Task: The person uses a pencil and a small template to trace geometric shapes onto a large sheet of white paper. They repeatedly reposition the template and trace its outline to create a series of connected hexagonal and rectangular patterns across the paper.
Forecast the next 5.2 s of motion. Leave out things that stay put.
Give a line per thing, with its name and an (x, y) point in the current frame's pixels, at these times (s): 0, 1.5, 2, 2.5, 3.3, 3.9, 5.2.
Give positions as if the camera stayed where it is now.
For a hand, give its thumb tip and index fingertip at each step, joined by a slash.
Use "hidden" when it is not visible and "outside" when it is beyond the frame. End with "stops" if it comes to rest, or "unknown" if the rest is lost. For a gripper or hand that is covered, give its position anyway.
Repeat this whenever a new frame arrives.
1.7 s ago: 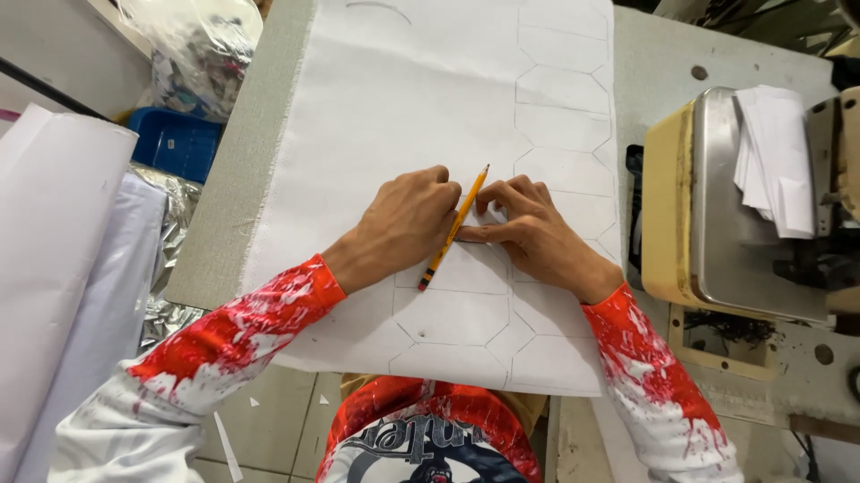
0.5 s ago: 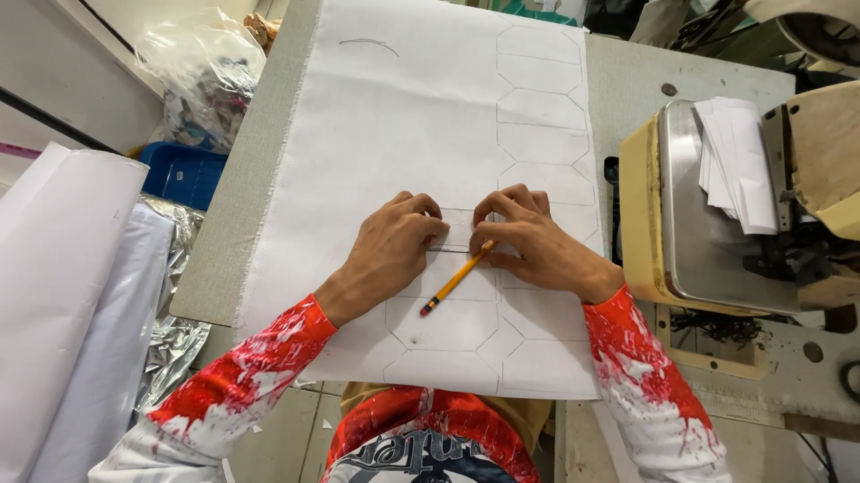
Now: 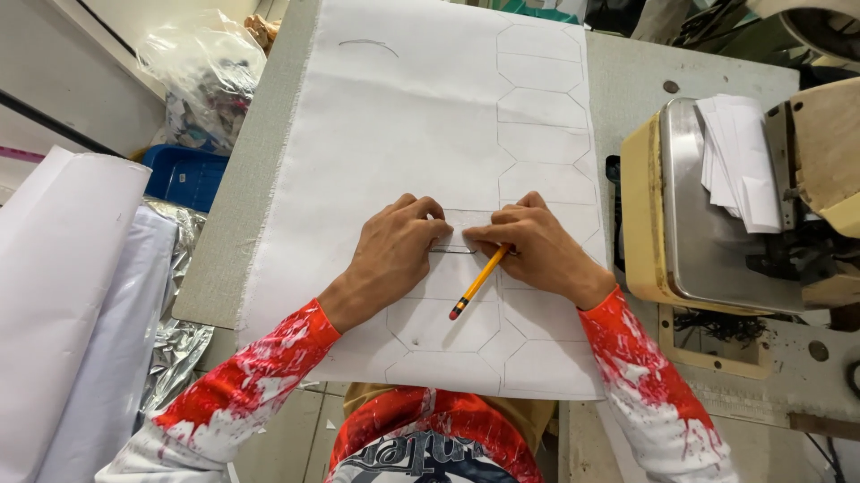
yellow pencil: (484, 274) (549, 213) (474, 181) (458, 188) (502, 185) (552, 202) (543, 258)
small black-edged template: (456, 233) (442, 232) stops
left hand: (429, 238)/(446, 241) (489, 308)/(467, 246) stops
right hand: (480, 245)/(466, 235) (504, 200)/(484, 211) (423, 184)/(425, 189) (412, 197)/(414, 195) (449, 203)/(451, 195) (496, 209)/(504, 201) (493, 242)/(499, 235)

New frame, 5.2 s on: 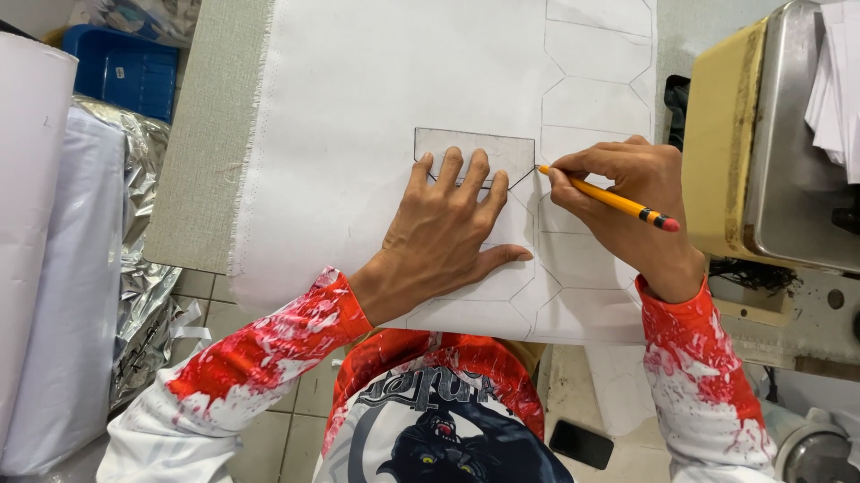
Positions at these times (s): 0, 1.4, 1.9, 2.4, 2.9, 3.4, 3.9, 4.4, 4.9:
yellow pencil: (603, 197) (561, 170) (563, 169) (563, 167) (654, 122) (608, 148) (633, 133) (609, 150) (618, 145)
small black-edged template: (473, 157) (474, 156) (477, 167) (480, 167) (484, 164) stops
left hand: (530, 254)/(501, 180) (486, 189)/(488, 176) (469, 164)/(502, 180) (465, 166)/(485, 180) (473, 169)/(491, 185) (471, 169)/(497, 185) stops
right hand: (543, 175)/(549, 167) (521, 160)/(518, 141) (519, 161)/(521, 143) (523, 161)/(523, 139) (585, 126)/(582, 137) (538, 164)/(554, 167) (561, 138)/(575, 148) (539, 164)/(555, 166) (546, 153)/(562, 160)

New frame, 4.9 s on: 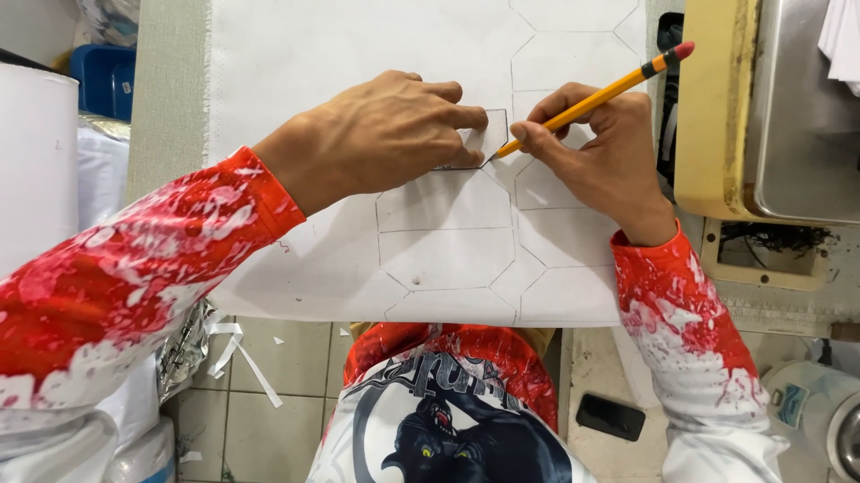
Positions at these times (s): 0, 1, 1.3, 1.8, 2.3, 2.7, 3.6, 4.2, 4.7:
yellow pencil: (589, 105) (572, 112) (641, 92) (525, 142) (516, 148) (491, 165) (500, 129) (413, 112) (398, 113)
small black-edged template: (457, 142) (457, 142) (455, 141) (457, 141) (446, 141) (442, 143) stops
left hand: (437, 157)/(477, 160) (442, 157)/(479, 161) (435, 156)/(475, 158) (439, 154)/(476, 157) (433, 152)/(408, 161) (435, 161)/(411, 163) (409, 113)/(408, 133) (406, 132)/(392, 133) (384, 132)/(395, 118)
right hand: (509, 124)/(529, 129) (499, 134)/(516, 137) (543, 102)/(548, 91) (491, 133)/(495, 126) (494, 132)/(483, 132) (465, 160)/(451, 149) (478, 150)/(460, 127) (482, 157)/(425, 162) (466, 149)/(419, 166)

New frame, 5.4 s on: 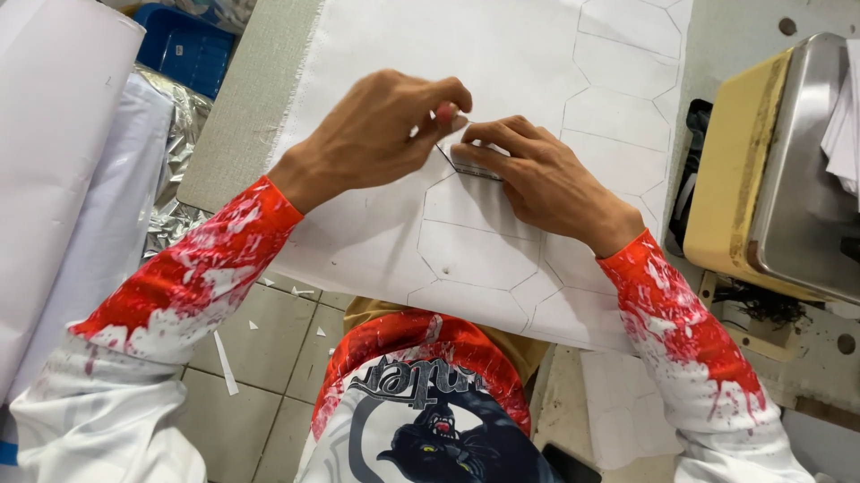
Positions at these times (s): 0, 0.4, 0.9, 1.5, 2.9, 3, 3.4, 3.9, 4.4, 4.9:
yellow pencil: (438, 119) (383, 158) (398, 163) (404, 173) (403, 176) (401, 181) (426, 195) (425, 167) (428, 168) (361, 114)
small black-edged template: (486, 152) (488, 153) (490, 152) (490, 153) (489, 150) (488, 150) (488, 150) (489, 149) (489, 150) (537, 124)
left hand: (443, 117)/(457, 115) (424, 127)/(427, 124) (437, 136)/(438, 140) (438, 143)/(440, 149) (430, 153)/(436, 156) (427, 157)/(433, 161) (439, 167)/(436, 176) (446, 171)/(456, 173) (448, 169)/(445, 180) (416, 95)/(415, 81)
right hand: (511, 171)/(453, 149) (507, 173)/(454, 153) (508, 171)/(455, 152) (507, 169)/(456, 153) (507, 168)/(450, 150) (505, 168)/(448, 150) (506, 167)/(447, 150) (504, 169)/(447, 147) (503, 169)/(448, 149) (530, 128)/(531, 99)

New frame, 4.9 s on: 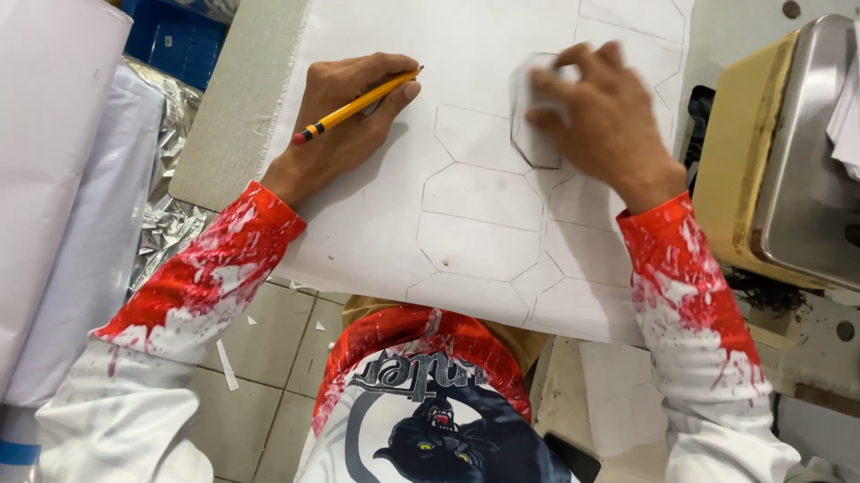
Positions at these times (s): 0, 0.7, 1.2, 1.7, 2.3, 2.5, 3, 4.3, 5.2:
yellow pencil: (360, 103) (386, 76) (443, 65) (441, 67) (442, 80) (441, 71) (442, 78) (435, 94) (425, 93)
small black-edged template: (540, 113) (515, 116) (522, 123) (513, 115) (511, 125) (508, 121) (508, 125) stops
left hand: (417, 83)/(416, 69) (444, 73)/(445, 54) (487, 114)/(514, 36) (483, 112)/(508, 43) (476, 126)/(509, 53) (475, 121)/(506, 49) (483, 107)/(508, 50) (489, 99)/(507, 77) (476, 116)/(502, 89)
right hand: (533, 117)/(534, 86) (520, 98)/(566, 102) (545, 141)/(557, 115) (543, 143)/(540, 107) (548, 140)/(540, 103) (546, 135)/(538, 100) (546, 136)/(536, 104) (547, 140)/(546, 108) (543, 160)/(545, 120)

